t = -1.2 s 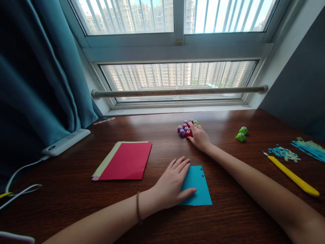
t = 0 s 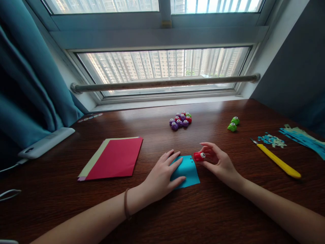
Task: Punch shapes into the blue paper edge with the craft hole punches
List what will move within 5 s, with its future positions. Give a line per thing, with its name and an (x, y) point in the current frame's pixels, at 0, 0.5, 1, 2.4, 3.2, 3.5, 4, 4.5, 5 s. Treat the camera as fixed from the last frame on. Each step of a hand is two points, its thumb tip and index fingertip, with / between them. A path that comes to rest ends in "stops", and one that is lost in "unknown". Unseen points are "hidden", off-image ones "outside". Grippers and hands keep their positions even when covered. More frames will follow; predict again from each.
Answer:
red craft hole punch: (200, 157) (199, 160) (198, 162) (196, 164) (195, 166) stops
right hand: (201, 161)/(201, 145) (199, 164)/(198, 149) (198, 165)/(197, 149) (197, 169)/(195, 154) stops

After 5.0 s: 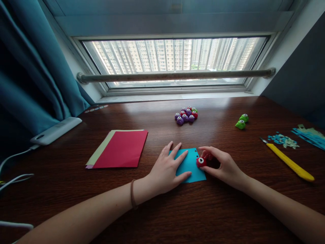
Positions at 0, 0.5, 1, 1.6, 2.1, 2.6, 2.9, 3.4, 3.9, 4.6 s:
right hand: (203, 165)/(199, 150) (203, 168)/(199, 151) (202, 167)/(199, 150) (203, 161)/(202, 147) (216, 153)/(213, 142) (214, 167)/(206, 159) (214, 165)/(207, 158) (214, 164)/(206, 156) (211, 175)/(198, 162) (155, 51)/(137, 55)

